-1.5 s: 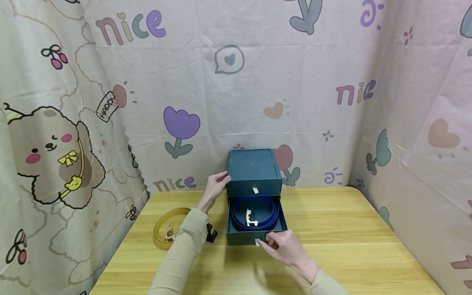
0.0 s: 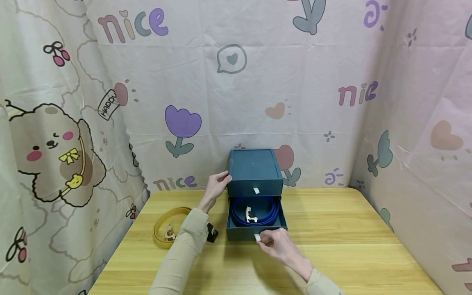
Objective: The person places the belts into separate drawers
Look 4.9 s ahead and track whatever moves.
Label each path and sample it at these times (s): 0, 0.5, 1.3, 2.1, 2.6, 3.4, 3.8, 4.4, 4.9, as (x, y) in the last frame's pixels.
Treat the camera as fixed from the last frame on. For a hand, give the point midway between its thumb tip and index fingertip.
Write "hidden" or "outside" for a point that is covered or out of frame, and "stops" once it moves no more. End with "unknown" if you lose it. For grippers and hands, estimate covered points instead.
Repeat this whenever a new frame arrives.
teal drawer with white pull tab: (257, 223) (256, 221) (256, 220) (256, 218) (256, 216) (256, 214) (256, 212) (256, 211) (255, 208)
right hand: (255, 247) (255, 244) (253, 239) (252, 233) (253, 231) (252, 227) (251, 225) (251, 220) (251, 217)

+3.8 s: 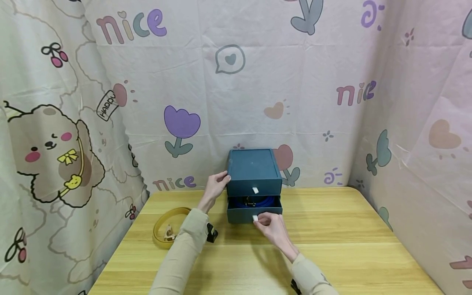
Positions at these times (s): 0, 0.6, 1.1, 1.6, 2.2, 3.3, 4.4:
right hand: (250, 224) (250, 220) (250, 217) (250, 214) (249, 212) stops

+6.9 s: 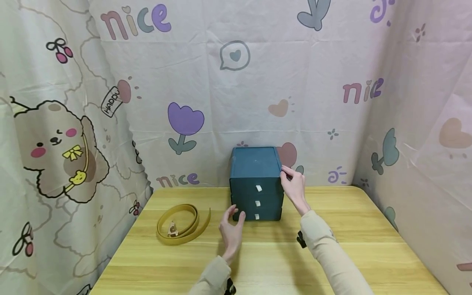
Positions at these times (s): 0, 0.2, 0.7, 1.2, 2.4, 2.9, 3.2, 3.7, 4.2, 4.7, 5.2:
left hand: (235, 211) (241, 215) (253, 220) (253, 220) (255, 223) (255, 227) (255, 228) (256, 230) (256, 232) (256, 236) (256, 239)

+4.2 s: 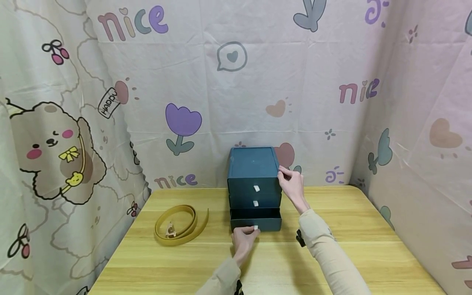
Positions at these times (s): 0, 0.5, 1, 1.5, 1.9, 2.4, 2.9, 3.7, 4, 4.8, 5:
teal drawer with white pull tab: (256, 220) (256, 221) (256, 223) (257, 224) (257, 225) (257, 227) (257, 229) (257, 230) stops
left hand: (255, 232) (255, 235) (255, 238) (254, 241) (254, 243) (255, 247) (255, 250) (255, 256) (255, 258) stops

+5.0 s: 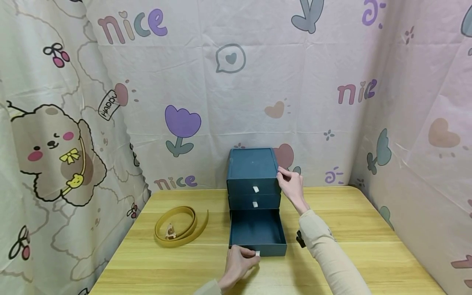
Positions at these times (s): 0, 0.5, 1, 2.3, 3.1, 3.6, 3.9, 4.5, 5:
coiled yellow belt: (177, 226) (177, 226) (177, 226) (177, 226) (176, 226) (184, 225) (187, 224) (192, 224) (193, 223)
left hand: (255, 261) (255, 261) (255, 262) (213, 227) (192, 225) (198, 231) stops

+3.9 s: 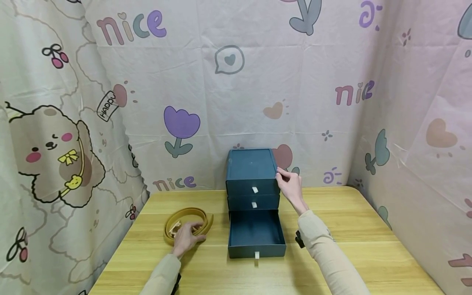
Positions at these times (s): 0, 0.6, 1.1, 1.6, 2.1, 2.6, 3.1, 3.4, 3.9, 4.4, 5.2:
coiled yellow belt: (187, 225) (191, 225) (192, 223) (193, 223) (194, 220) (198, 217) (207, 218) (216, 220) (228, 223) (240, 225) (256, 226)
left hand: (199, 234) (200, 236) (200, 234) (199, 231) (198, 229) (202, 229) (211, 232) (219, 233) (231, 236) (244, 238) (262, 239)

